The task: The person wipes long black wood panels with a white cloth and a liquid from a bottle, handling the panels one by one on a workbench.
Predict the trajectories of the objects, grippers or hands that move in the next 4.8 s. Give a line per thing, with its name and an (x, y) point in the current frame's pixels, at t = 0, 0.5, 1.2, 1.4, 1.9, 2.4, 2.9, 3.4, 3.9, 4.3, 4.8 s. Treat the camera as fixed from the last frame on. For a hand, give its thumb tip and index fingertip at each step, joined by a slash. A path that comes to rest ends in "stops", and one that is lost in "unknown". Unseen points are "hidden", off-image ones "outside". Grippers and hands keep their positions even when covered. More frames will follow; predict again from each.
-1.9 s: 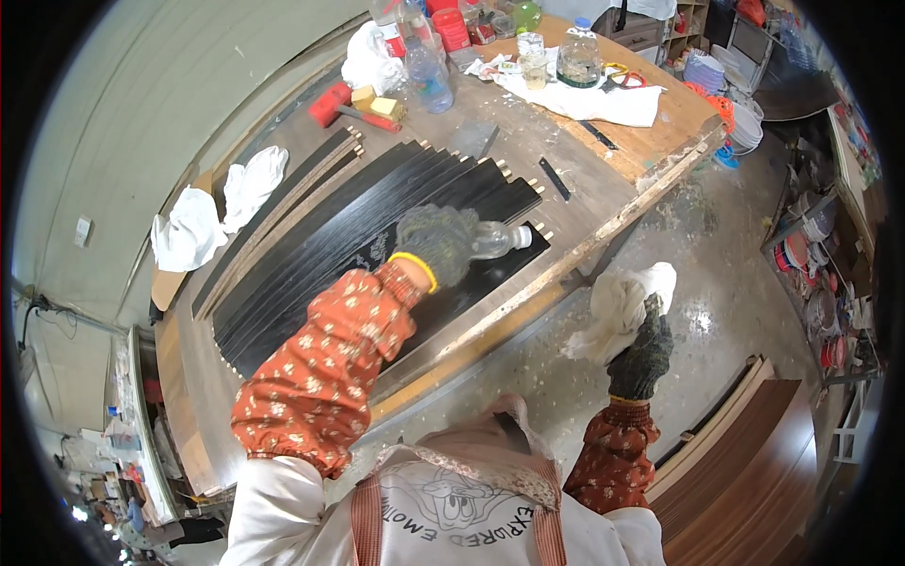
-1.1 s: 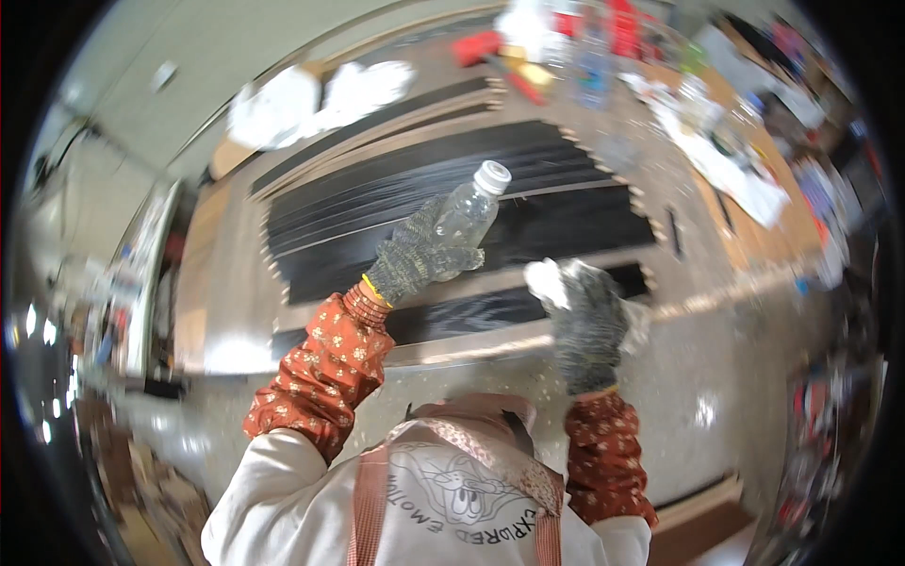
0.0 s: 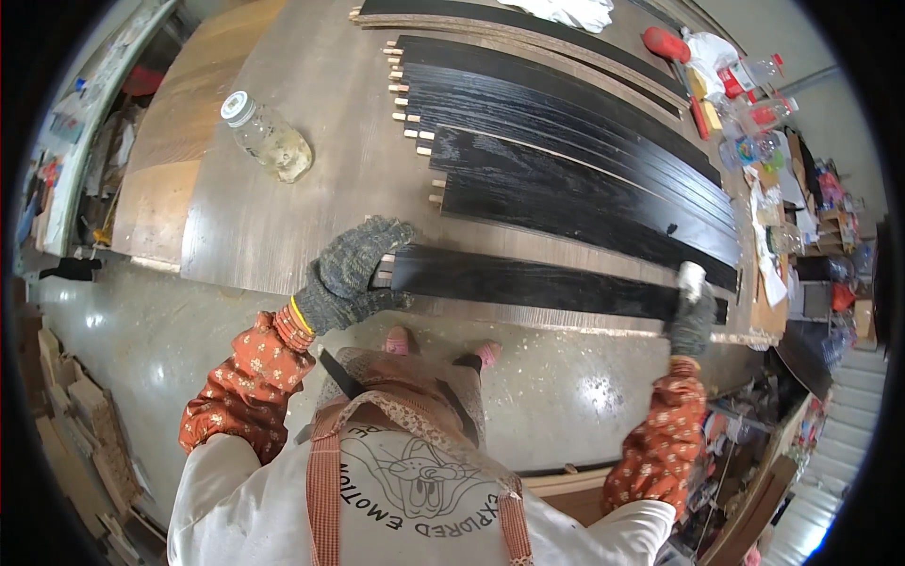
white wiping cloth: (692, 280) (675, 288) (615, 274) (592, 271) (541, 254) (625, 273) (671, 276) (734, 181) (674, 198) stops
long black wood panel with dowels: (544, 286) (558, 286) (553, 275) (539, 270) (569, 263) (567, 279) (563, 282) (549, 286) (579, 289) (571, 285) (571, 285)
thin dark scraper blade: (735, 276) (735, 276) (735, 276) (735, 276) (735, 276) (735, 276) (735, 276) (735, 276) (735, 276) (734, 300) (727, 313)
left hand: (402, 295)/(406, 235) (404, 291)/(403, 230) (403, 292)/(398, 225) (420, 286)/(414, 219) (433, 289)/(425, 212) (417, 286)/(414, 219) (404, 303)/(409, 231) (483, 305)/(492, 249) (461, 298)/(458, 252) (506, 323)/(502, 274) (517, 334)/(519, 285)
right hand: (684, 291)/(698, 280) (649, 290)/(663, 277) (592, 293)/(594, 256) (566, 288)/(570, 254) (509, 290)/(505, 243) (592, 293)/(599, 257) (668, 299)/(684, 278) (737, 202)/(758, 177) (742, 295)/(744, 289) (717, 321)/(723, 304) (721, 333)/(726, 312)

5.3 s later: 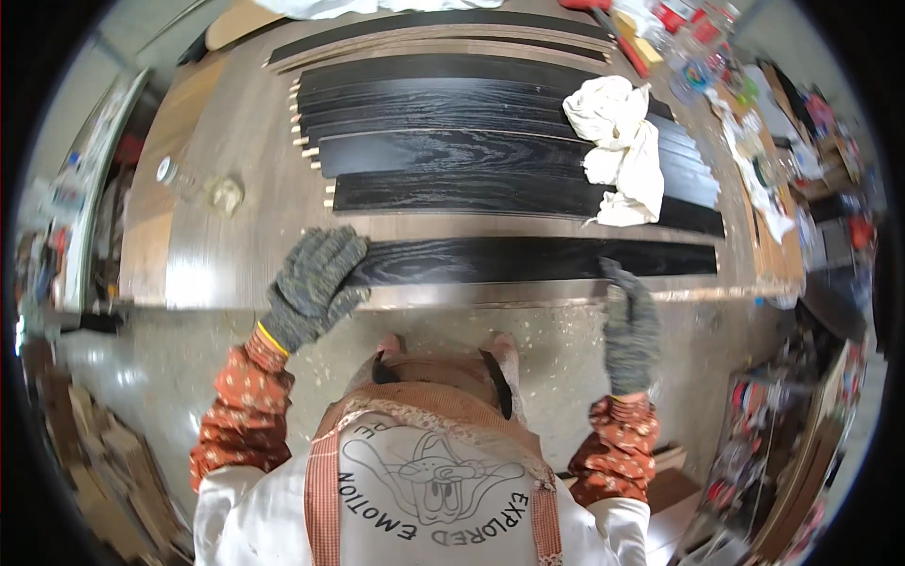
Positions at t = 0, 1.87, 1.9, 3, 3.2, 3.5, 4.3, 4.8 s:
long black wood panel with dowels: (516, 259) (488, 268) (486, 269) (486, 268) (477, 265) (481, 264) (484, 262) (488, 261)
thin dark scraper blade: (605, 267) (497, 281) (497, 283) (509, 278) (504, 269) (505, 271) (556, 265) (555, 265)
left hand: (360, 293)/(360, 243) (391, 302)/(409, 261) (398, 298)/(416, 258) (418, 299)/(432, 255) (421, 298)/(432, 254) (423, 298)/(433, 254) (418, 296)/(431, 254) (413, 294)/(427, 252)
right hand: (620, 290)/(622, 270) (497, 300)/(517, 274) (494, 302)/(514, 276) (513, 297)/(521, 259) (510, 289)/(511, 250) (506, 291)/(510, 251) (554, 282)/(569, 257) (553, 281)/(566, 258)

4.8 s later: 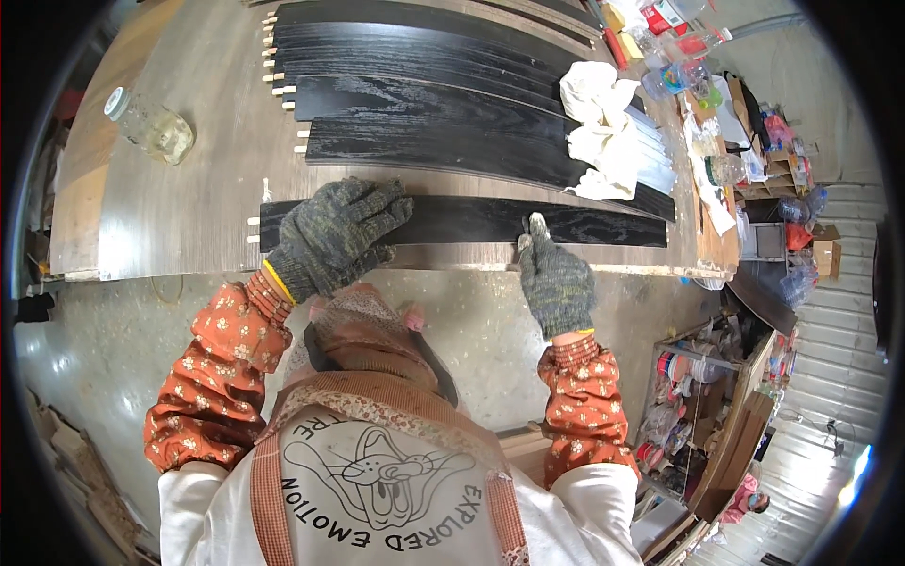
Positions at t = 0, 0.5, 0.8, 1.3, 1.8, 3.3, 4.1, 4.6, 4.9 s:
thin dark scraper blade: (526, 228) (468, 275) (463, 275) (522, 258) (538, 253) (483, 226) (433, 227) (423, 235) (513, 223)
left hand: (386, 249)/(405, 206) (430, 288)/(454, 251) (413, 298)/(428, 263) (419, 306)/(433, 262) (373, 267)/(374, 206) (376, 269)/(379, 210) (381, 268)/(381, 208) stops
right hand: (525, 244)/(536, 222) (476, 291)/(487, 246) (522, 290)/(513, 260) (492, 303)/(493, 251) (518, 266)/(531, 242) (488, 242)/(493, 219) (443, 256)/(451, 230) (436, 259)/(445, 228) (496, 239)/(502, 220)

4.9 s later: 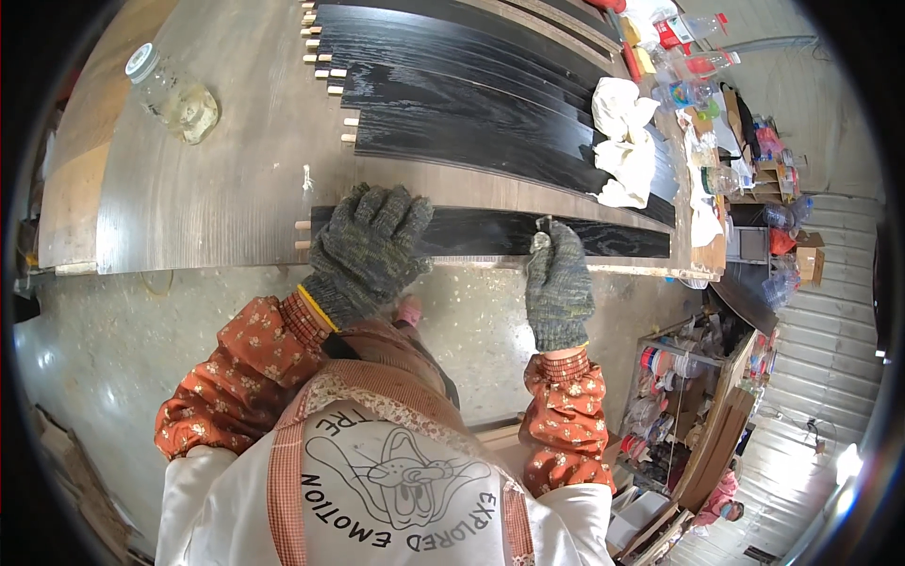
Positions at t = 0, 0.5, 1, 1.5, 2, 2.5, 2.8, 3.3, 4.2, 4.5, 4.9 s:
thin dark scraper blade: (547, 226) (488, 236) (482, 231) (483, 227) (490, 224) (522, 239) (517, 237) (515, 234) (553, 249) (542, 233) (544, 233)
left hand: (419, 261)/(425, 202) (422, 263)/(426, 206) (418, 263)/(425, 206) (419, 261)/(426, 205) (419, 261)/(427, 203) (418, 262)/(425, 204) (418, 262)/(422, 204) (421, 263)/(422, 204) (473, 261)/(481, 199) (484, 256)/(497, 205) (486, 256)/(500, 206)
right hand: (532, 240)/(537, 223) (487, 259)/(499, 225) (490, 267)/(492, 232) (490, 265)/(493, 232) (498, 255)/(500, 225) (522, 259)/(531, 234) (520, 262)/(527, 236) (523, 266)/(523, 237) (559, 272)/(563, 240) (544, 257)/(550, 245) (543, 254)/(552, 233)

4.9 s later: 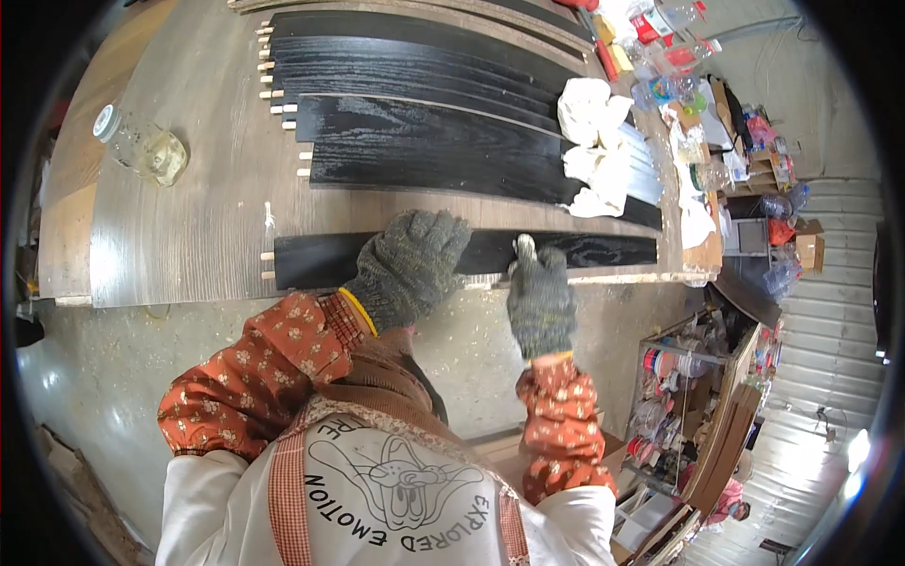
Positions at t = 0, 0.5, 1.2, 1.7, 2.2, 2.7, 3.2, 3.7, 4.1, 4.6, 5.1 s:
thin dark scraper blade: (515, 248) (500, 258) (527, 255) (525, 252) (572, 238) (576, 240) (576, 245) (566, 244) stops
left hand: (453, 276)/(464, 225) (452, 276)/(463, 223) (451, 275)/(459, 225) (453, 276)/(462, 224) (450, 277)/(461, 223) (449, 278)/(460, 225) (451, 278)/(459, 220) (507, 270)/(528, 230) stops
right hand: (515, 269)/(524, 246) (506, 278)/(508, 248) (529, 278)/(533, 253) (530, 272)/(534, 251) (569, 252)/(578, 241) (573, 252)/(581, 243) (576, 259)/(585, 241) (567, 254)/(573, 242) stops

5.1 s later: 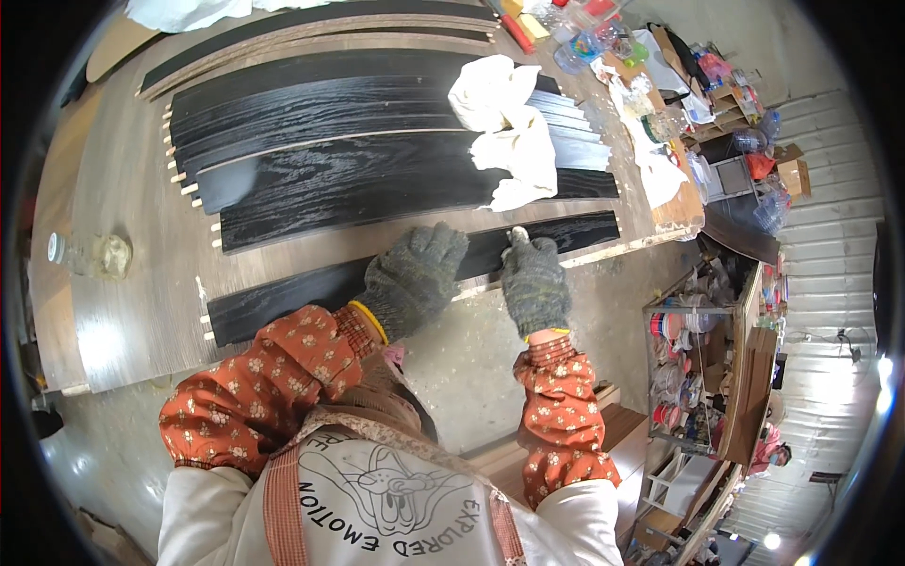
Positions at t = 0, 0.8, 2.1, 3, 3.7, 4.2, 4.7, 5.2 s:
white wiping cloth: (508, 133) (508, 133) (508, 133) (508, 133) (402, 141) (343, 182) (280, 171) (266, 141)
long black wood panel with dowels: (421, 265) (413, 266) (404, 252) (396, 249) stops
thin dark scraper blade: (509, 238) (569, 233) (569, 240) (554, 228) (591, 234) (608, 246) hidden hidden
left hand: (450, 284)/(459, 237) (445, 290)/(452, 237) (429, 286)/(441, 238) (426, 283)/(437, 236) (426, 280)/(428, 232) (427, 285)/(431, 236) (431, 274)/(433, 228) (279, 276)/(267, 247)
right hand: (509, 253)/(515, 239) (570, 239)/(575, 229) (570, 252)/(572, 237) (566, 237)/(566, 225) (587, 242)/(592, 230) (598, 250)/(601, 243) (581, 155)/(605, 136) (300, 125)/(310, 109)

